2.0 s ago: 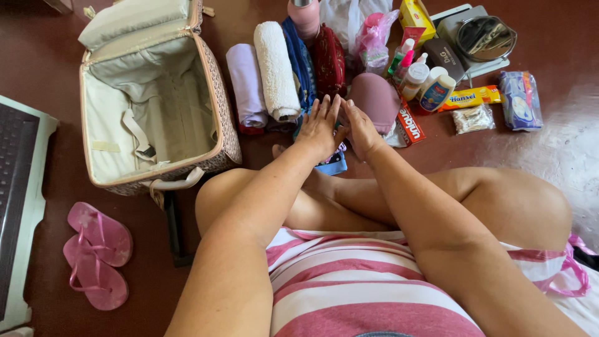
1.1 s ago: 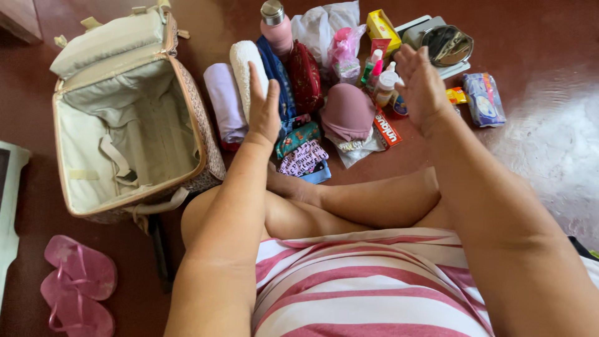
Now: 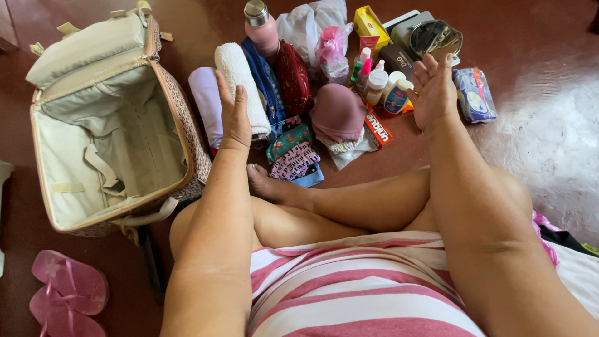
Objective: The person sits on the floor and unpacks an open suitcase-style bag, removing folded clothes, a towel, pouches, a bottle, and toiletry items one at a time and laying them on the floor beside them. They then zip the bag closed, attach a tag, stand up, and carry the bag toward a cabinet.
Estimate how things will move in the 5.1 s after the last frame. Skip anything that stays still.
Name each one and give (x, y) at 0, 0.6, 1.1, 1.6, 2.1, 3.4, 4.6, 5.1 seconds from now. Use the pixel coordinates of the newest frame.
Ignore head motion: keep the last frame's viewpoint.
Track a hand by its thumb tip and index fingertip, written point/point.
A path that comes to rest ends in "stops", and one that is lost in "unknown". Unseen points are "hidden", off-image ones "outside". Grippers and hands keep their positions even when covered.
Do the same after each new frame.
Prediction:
beige patterned suitcase bag: (114, 140) (114, 140) (114, 140) (114, 140) (114, 140) (96, 147) (91, 181) (93, 171)
left hand: (239, 86)/(218, 71) (239, 88)/(216, 73) (242, 88)/(219, 73) (241, 88)/(218, 73) (241, 87)/(217, 73) (190, 164)/(173, 138) (185, 214)/(178, 198) (175, 210)/(173, 193)
right hand: (451, 56)/(426, 56) (442, 59)/(418, 58) (440, 62)/(416, 63) (438, 63)/(414, 64) (436, 64)/(414, 65) (220, 65)/(217, 70) (178, 82)/(178, 93) (178, 80)/(175, 82)

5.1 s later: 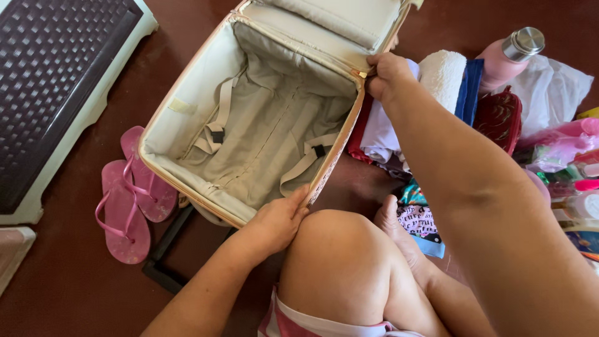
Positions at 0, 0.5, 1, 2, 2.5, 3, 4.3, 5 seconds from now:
beige patterned suitcase bag: (257, 117) (260, 120) (259, 120) (228, 142) (244, 151) (248, 140) (251, 113) (257, 101)
left hand: (305, 207)/(308, 184) (305, 203)/(306, 182) (306, 198)/(307, 181) (134, 161)/(188, 116) (225, 189)/(223, 167) (229, 187)/(237, 189) (227, 193)/(223, 190) (324, 145)/(331, 90)
right hand: (370, 55)/(363, 53) (372, 44)/(376, 23) (377, 41)/(378, 8) (348, 102)/(338, 82) (347, 149)/(339, 122) (339, 201)/(317, 191) (355, 71)/(364, 64) (373, 74)/(370, 65)

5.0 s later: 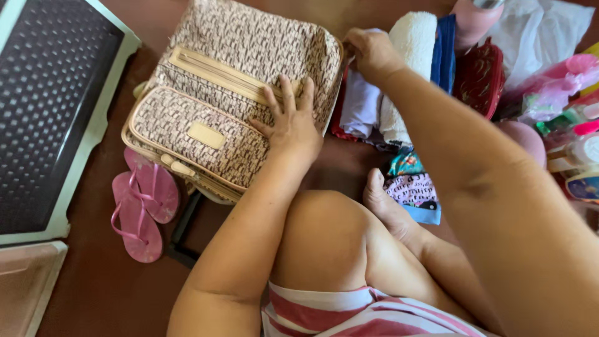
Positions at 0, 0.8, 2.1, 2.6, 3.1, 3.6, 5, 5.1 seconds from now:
beige patterned suitcase bag: (236, 98) (236, 97) (235, 112) (241, 113) (237, 108) (236, 109) (250, 108) (254, 110)
left hand: (310, 131)/(309, 76) (316, 108)/(309, 82) (313, 115)/(308, 95) (168, 123)/(126, 135) (199, 154)/(159, 159) (303, 180)/(293, 134) (303, 185)/(298, 179) (290, 171)/(281, 164)
right hand: (351, 53)/(346, 44) (362, 59)/(351, 57) (306, 183)/(298, 180) (301, 164)/(306, 168) (327, 115)/(326, 115) (334, 116)/(336, 113) (327, 187)/(331, 191) (330, 164)/(332, 173)

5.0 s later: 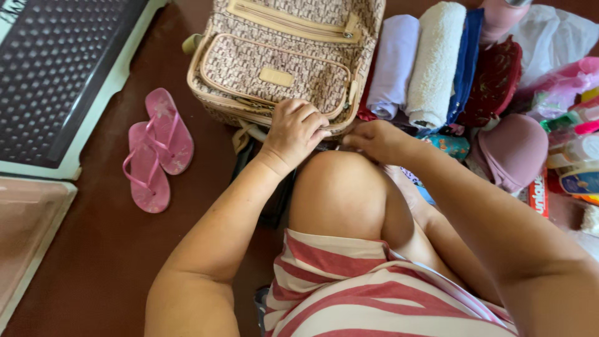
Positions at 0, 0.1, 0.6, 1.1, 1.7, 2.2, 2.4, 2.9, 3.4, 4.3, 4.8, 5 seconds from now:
beige patterned suitcase bag: (288, 51) (293, 52) (296, 42) (261, 36) (253, 58) (247, 75) (245, 77) (243, 73) (255, 76) (243, 84) (244, 89) (242, 93)
left hand: (327, 133)/(325, 124) (318, 117)/(312, 107) (211, 75)/(203, 58) (208, 90)/(190, 81) (258, 142)/(242, 136) (230, 134)/(213, 126) (232, 135)/(216, 130) (246, 124)/(234, 119) (189, 122)/(191, 112) (134, 108)/(137, 106) (145, 122)/(145, 121) (153, 129)/(151, 129)
right hand: (347, 142)/(348, 149) (354, 117)/(353, 130) (362, 90)/(375, 83) (341, 41)/(348, 34) (330, 69)/(323, 42) (275, 142)/(267, 114) (276, 133)/(260, 119) (271, 115)/(266, 101) (284, 140)/(276, 125) (274, 143)/(273, 126) (271, 144)/(275, 125) (277, 139)/(279, 125)

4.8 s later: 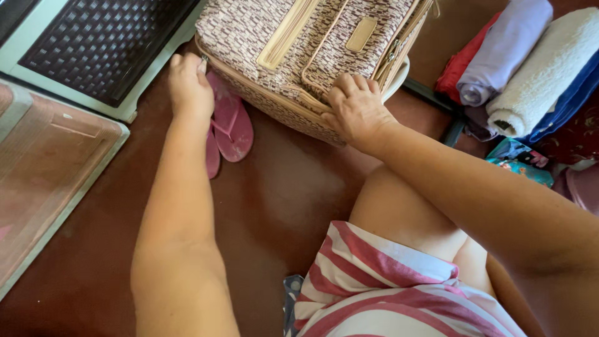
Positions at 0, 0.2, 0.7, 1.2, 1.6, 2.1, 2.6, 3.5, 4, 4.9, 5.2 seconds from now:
beige patterned suitcase bag: (307, 47) (304, 52) (310, 52) (307, 52) (303, 53) (305, 51) (322, 44) (323, 44) (330, 40) (308, 26) (303, 19)
left hand: (200, 67)/(199, 66) (206, 77)/(204, 77) (329, 138)/(329, 138) (318, 136)/(318, 134) (324, 138)/(327, 136) (367, 136)/(361, 141) (351, 125)/(365, 99) (357, 121)/(358, 114) (362, 122)/(363, 113) (360, 117)/(351, 107) (353, 110)/(339, 105)
right hand: (324, 118)/(333, 96) (332, 113)/(337, 97) (333, 112)/(338, 94) (344, 130)/(348, 113) (343, 122)/(337, 102) (348, 103)/(346, 105) (356, 138)/(352, 134) (355, 133)/(354, 134) (390, 119)/(387, 117) (414, 25)/(415, 14) (434, 21)/(427, 19)

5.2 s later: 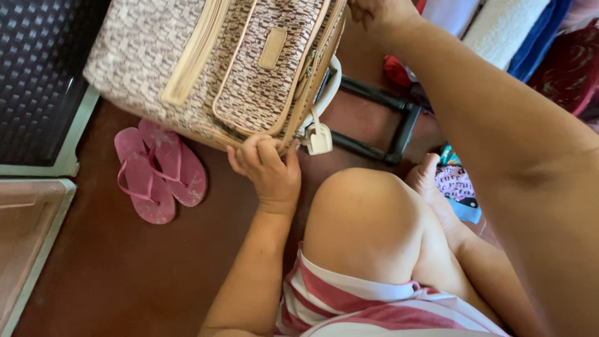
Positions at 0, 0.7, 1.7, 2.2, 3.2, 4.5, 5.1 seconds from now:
beige patterned suitcase bag: (217, 56) (264, 44) (308, 41) (302, 40) (295, 51) (319, 41) (320, 38)
left hand: (296, 144)/(278, 145) (259, 137)/(245, 127) (272, 124)/(265, 128) (306, 147)/(302, 142) (272, 284)/(280, 261) (306, 302)/(316, 283) (281, 286)/(278, 260)
right hand: (367, 15)/(359, 16) (377, 79)/(362, 76) (333, 88)/(342, 79) (335, 97)/(338, 87) (330, 140)/(321, 120) (352, 160)/(351, 125) (340, 139)/(347, 117)

